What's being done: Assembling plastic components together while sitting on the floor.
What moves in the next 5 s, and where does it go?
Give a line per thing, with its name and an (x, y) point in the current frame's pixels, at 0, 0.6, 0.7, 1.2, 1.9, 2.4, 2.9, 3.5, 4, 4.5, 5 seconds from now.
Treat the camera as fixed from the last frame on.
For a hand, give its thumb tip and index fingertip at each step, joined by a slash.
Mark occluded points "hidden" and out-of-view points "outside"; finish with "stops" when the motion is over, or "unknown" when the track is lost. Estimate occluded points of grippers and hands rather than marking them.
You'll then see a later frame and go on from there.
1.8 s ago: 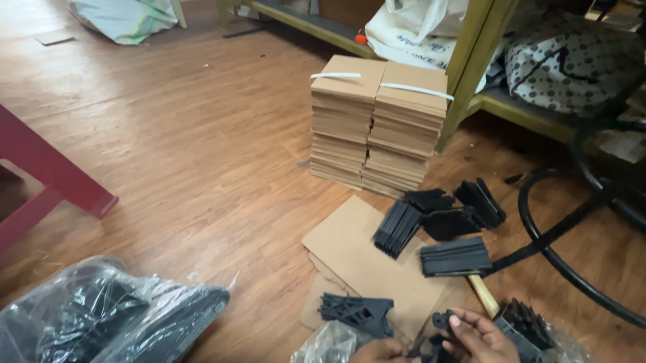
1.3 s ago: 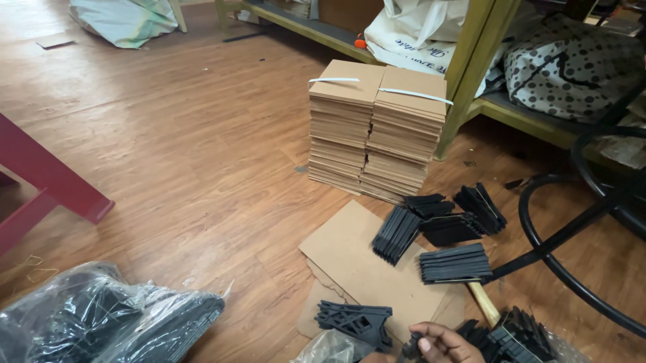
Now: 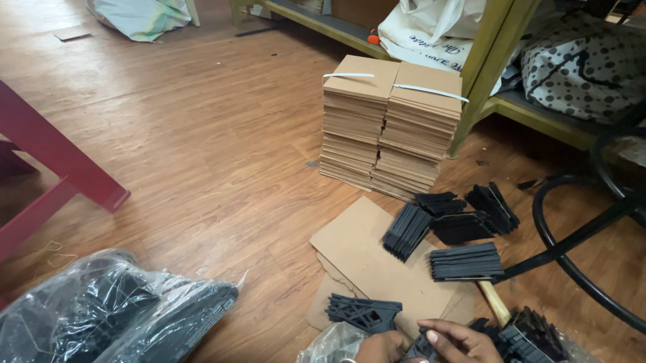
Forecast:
black plastic lattice bracket: (414, 355) outside outside outside outside outside hidden hidden hidden outside outside
small round black plastic clip: (424, 338) (417, 339) (418, 338) (407, 347) (417, 343) (408, 339) hidden hidden hidden hidden hidden
right hand: (432, 338)/(424, 327) (422, 343)/(415, 330) (425, 339)/(417, 326) (415, 344)/(414, 335) (427, 339)/(419, 329) (416, 345)/(406, 327) (414, 345)/(407, 333) (417, 346)/(416, 343) (420, 340)/(418, 338) (421, 327)/(424, 338) (425, 331)/(427, 339)

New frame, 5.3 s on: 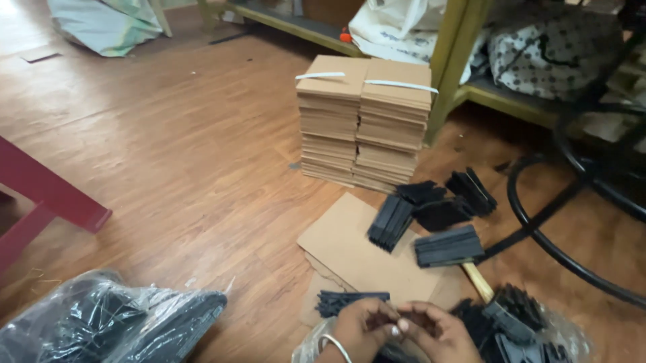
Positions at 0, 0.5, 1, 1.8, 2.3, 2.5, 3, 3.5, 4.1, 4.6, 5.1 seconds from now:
left hand: (396, 333)/(395, 324) (401, 332)/(402, 326) (399, 331)/(396, 329) (411, 344)/(406, 334) (409, 342)/(404, 340) (412, 333)/(406, 331) (406, 320)/(399, 318) (406, 317)/(412, 313) (406, 314)/(413, 312) (404, 318)/(411, 316) (404, 321)/(410, 314)
right hand: (405, 327)/(402, 313) (407, 329)/(406, 317) (405, 320)/(414, 325) (405, 325)/(414, 328) (415, 323)/(420, 319) (416, 318)/(419, 311) (408, 305)/(415, 302) (432, 303)/(419, 295) (440, 299)/(424, 291) (435, 303)/(422, 296) (431, 305)/(422, 299)

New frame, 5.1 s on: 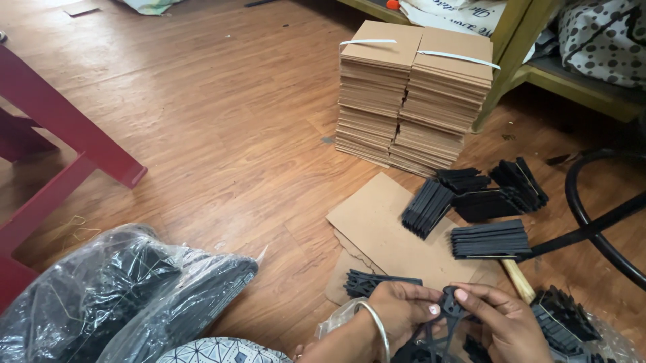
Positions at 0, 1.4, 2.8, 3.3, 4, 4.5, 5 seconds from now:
black plastic lattice bracket: (439, 338) hidden (441, 348) (440, 350) (439, 352) (439, 349) (439, 346)
small round black plastic clip: (451, 298) hidden (469, 312) (461, 319) (452, 314) (428, 328) (433, 319)
left hand: (437, 308)/(443, 302) (442, 318)/(433, 312) (450, 328)/(455, 318) (461, 342)/(447, 330) (441, 325)/(443, 320) (438, 346)/(417, 330) (434, 341)/(416, 313)
right hand: (467, 295)/(456, 287) (448, 309)/(458, 312) (486, 300)/(470, 297) (465, 322)/(464, 311) (455, 326)/(444, 318) (449, 348)/(428, 326) (445, 338)/(432, 320)

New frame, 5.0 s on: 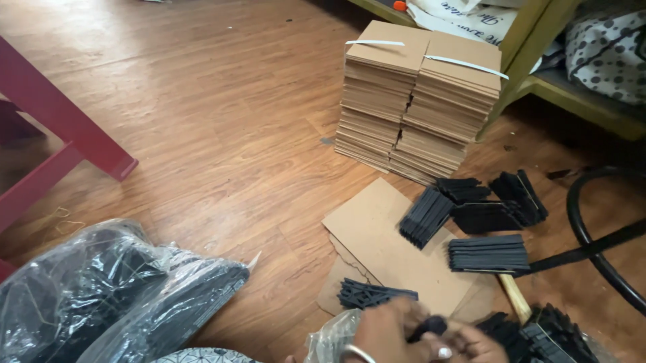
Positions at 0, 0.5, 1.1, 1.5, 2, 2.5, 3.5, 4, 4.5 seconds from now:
black plastic lattice bracket: (441, 355) (442, 352) (433, 350) (440, 352) (433, 352) (425, 353) (425, 350) (425, 349) (415, 353)
small round black plastic clip: (434, 326) (472, 327) (463, 317) (452, 311) (467, 302) (446, 306) (439, 305) (435, 304) hidden
left hand: (438, 351)/(419, 320) (438, 333)/(447, 319) (439, 332)/(443, 318) (437, 328)/(440, 320) (436, 318)/(438, 321) (434, 310)/(438, 318) (433, 339)/(419, 331) (429, 313)/(421, 302) (428, 306)/(415, 311)
right hand: (443, 344)/(430, 325) (489, 329)/(474, 313) (486, 323)/(475, 309) (470, 317)/(463, 309) (487, 311)/(475, 296) (470, 311)/(456, 300) (443, 323)/(450, 324) (449, 316)/(436, 315) (424, 322)/(429, 317)

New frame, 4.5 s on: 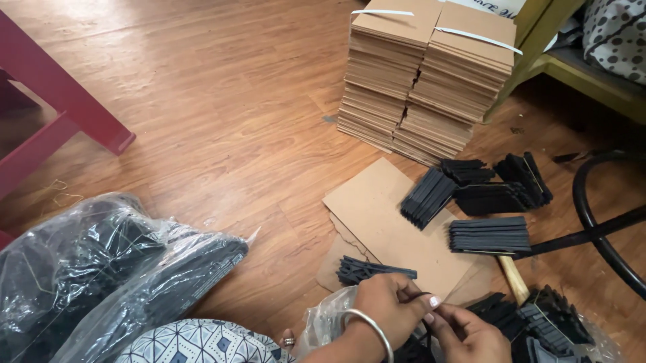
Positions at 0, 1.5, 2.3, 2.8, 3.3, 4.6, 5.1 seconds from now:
black plastic lattice bracket: (418, 346) (318, 217) stops
black plastic lattice bracket: hidden hidden hidden hidden hidden (381, 284) (393, 251)
small round black plastic clip: hidden hidden hidden hidden hidden (432, 330) (447, 302)
left hand: (433, 300)/(419, 305) (329, 179)/(288, 169) (347, 241)/(330, 235) (350, 246)/(336, 240) (363, 264)/(343, 254) (352, 267)/(329, 271) (373, 232)/(365, 229)
right hand: (427, 315)/(432, 310) (390, 292)/(409, 259) unknown

